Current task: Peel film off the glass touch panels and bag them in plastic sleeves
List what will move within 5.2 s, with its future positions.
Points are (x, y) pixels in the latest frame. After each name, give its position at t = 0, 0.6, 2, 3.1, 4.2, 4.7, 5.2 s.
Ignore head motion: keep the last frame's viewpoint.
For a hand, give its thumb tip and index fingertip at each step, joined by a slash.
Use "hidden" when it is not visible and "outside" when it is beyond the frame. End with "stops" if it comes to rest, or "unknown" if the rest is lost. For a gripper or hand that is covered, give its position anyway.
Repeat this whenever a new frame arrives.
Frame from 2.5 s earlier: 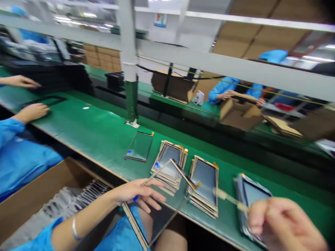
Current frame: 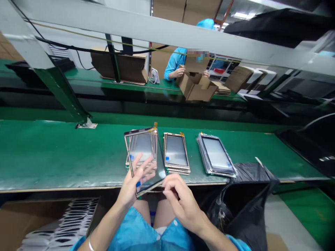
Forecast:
glass touch panel: (145, 160) (135, 160) (121, 174) (28, 172) (32, 165) stops
glass touch panel: (141, 148) (141, 148) (141, 148) (141, 148) (141, 146) (140, 163) (139, 190)
left hand: (142, 168)/(140, 155) (134, 169)/(128, 154) (136, 198)/(129, 185) (58, 148)/(59, 149) (136, 142)/(127, 145) (136, 160)/(142, 153) (135, 189)/(142, 181)
right hand: (166, 187)/(166, 193) (180, 171)/(179, 173) (174, 184)/(176, 190) (214, 196)/(216, 204) (160, 171)/(157, 161) (169, 141)/(157, 149) (170, 149)/(165, 167)

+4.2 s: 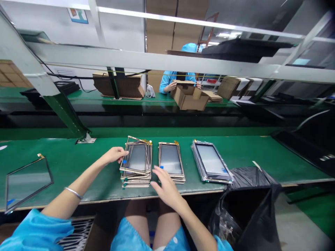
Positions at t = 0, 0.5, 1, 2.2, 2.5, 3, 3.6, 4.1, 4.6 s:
glass touch panel: (136, 156) (132, 173) (131, 200) (130, 221) (122, 213) (128, 221) (144, 211) (144, 164) (148, 169)
left hand: (131, 152)/(123, 156) (129, 170)/(136, 163) (127, 199)/(136, 192) (131, 222)/(139, 217) (124, 203)/(130, 202) (127, 221)/(138, 212) (143, 212)/(152, 205) (139, 166)/(141, 157) (141, 174)/(144, 162)
right hand: (154, 180)/(151, 171) (162, 150)/(152, 159) (160, 158)/(157, 176) (152, 183)/(152, 188) (182, 176)/(186, 181) (151, 187)/(150, 188) (165, 182)/(164, 187) (313, 249)/outside (178, 199)/(177, 198)

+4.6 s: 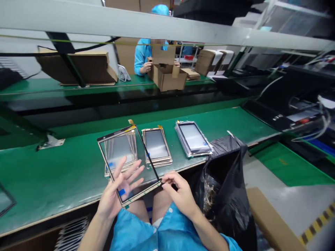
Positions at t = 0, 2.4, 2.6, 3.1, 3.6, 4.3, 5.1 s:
glass touch panel: (129, 164) (74, 174) (70, 179) outside outside outside outside
glass touch panel: (119, 151) (119, 151) (119, 151) (119, 151) (119, 151) (118, 153) (120, 194)
left hand: (122, 170)/(124, 156) (102, 173)/(91, 159) (104, 180)/(90, 164) (48, 195)/(29, 185) unknown
right hand: (165, 184)/(163, 183) (206, 185)/(205, 186) (168, 182)/(164, 183) (105, 197)/(108, 205) (129, 190)/(127, 195) (128, 161)/(126, 153) (139, 146)/(140, 162)

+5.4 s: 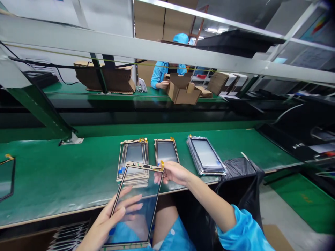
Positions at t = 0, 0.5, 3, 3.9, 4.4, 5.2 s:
glass touch panel: (135, 204) (130, 214) (128, 163) (128, 180) (120, 181) (118, 178)
left hand: (123, 203)/(129, 188) (123, 210)/(132, 194) (120, 165)/(121, 153) (125, 183)/(125, 166) (116, 184)/(114, 169) (118, 193)/(108, 172)
right hand: (161, 158)/(159, 175) (158, 176)/(159, 185) (223, 212)/(222, 217) (144, 194)/(144, 201) (175, 161)/(176, 163) (162, 191)/(161, 199)

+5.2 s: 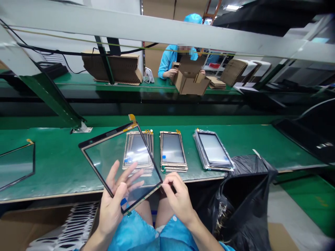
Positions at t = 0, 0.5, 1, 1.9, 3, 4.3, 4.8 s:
glass touch panel: (121, 166) (100, 161) (51, 162) (55, 161) stops
glass touch panel: (138, 149) (138, 149) (138, 149) (138, 152) (132, 212) (123, 206) (130, 207)
left hand: (122, 180)/(113, 160) (95, 167)/(90, 154) (46, 160)/(37, 154) (136, 152)/(133, 142) (121, 211)/(131, 191) (117, 198)/(128, 183) (126, 205)/(136, 189)

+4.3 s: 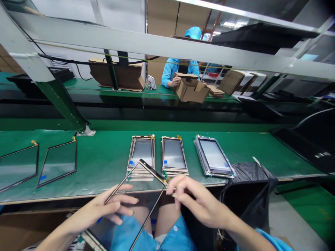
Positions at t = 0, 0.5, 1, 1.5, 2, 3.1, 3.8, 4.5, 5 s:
glass touch panel: (126, 209) (133, 210) (134, 212) (137, 189) (140, 161) (139, 176) (125, 166) (127, 153) (23, 168)
strip of backing film: hidden hidden hidden (173, 179) (227, 219) hidden hidden hidden hidden
strip of backing film: hidden hidden hidden hidden hidden (132, 212) (161, 170) (241, 219) hidden
left hand: (121, 201)/(131, 187) (129, 208)/(138, 193) (131, 209)/(140, 191) (135, 184)/(140, 173) (132, 161)/(135, 151) (134, 181)/(136, 166) (125, 176)/(119, 161) (132, 160)/(124, 150) (19, 175)/(14, 170)
right hand: (180, 193)/(181, 201) (158, 170)/(156, 173) (157, 174)/(159, 181) (179, 188)/(179, 198) (229, 210)/(226, 215) (143, 209)/(148, 214) (163, 185)/(162, 185) (249, 245)/outside unknown

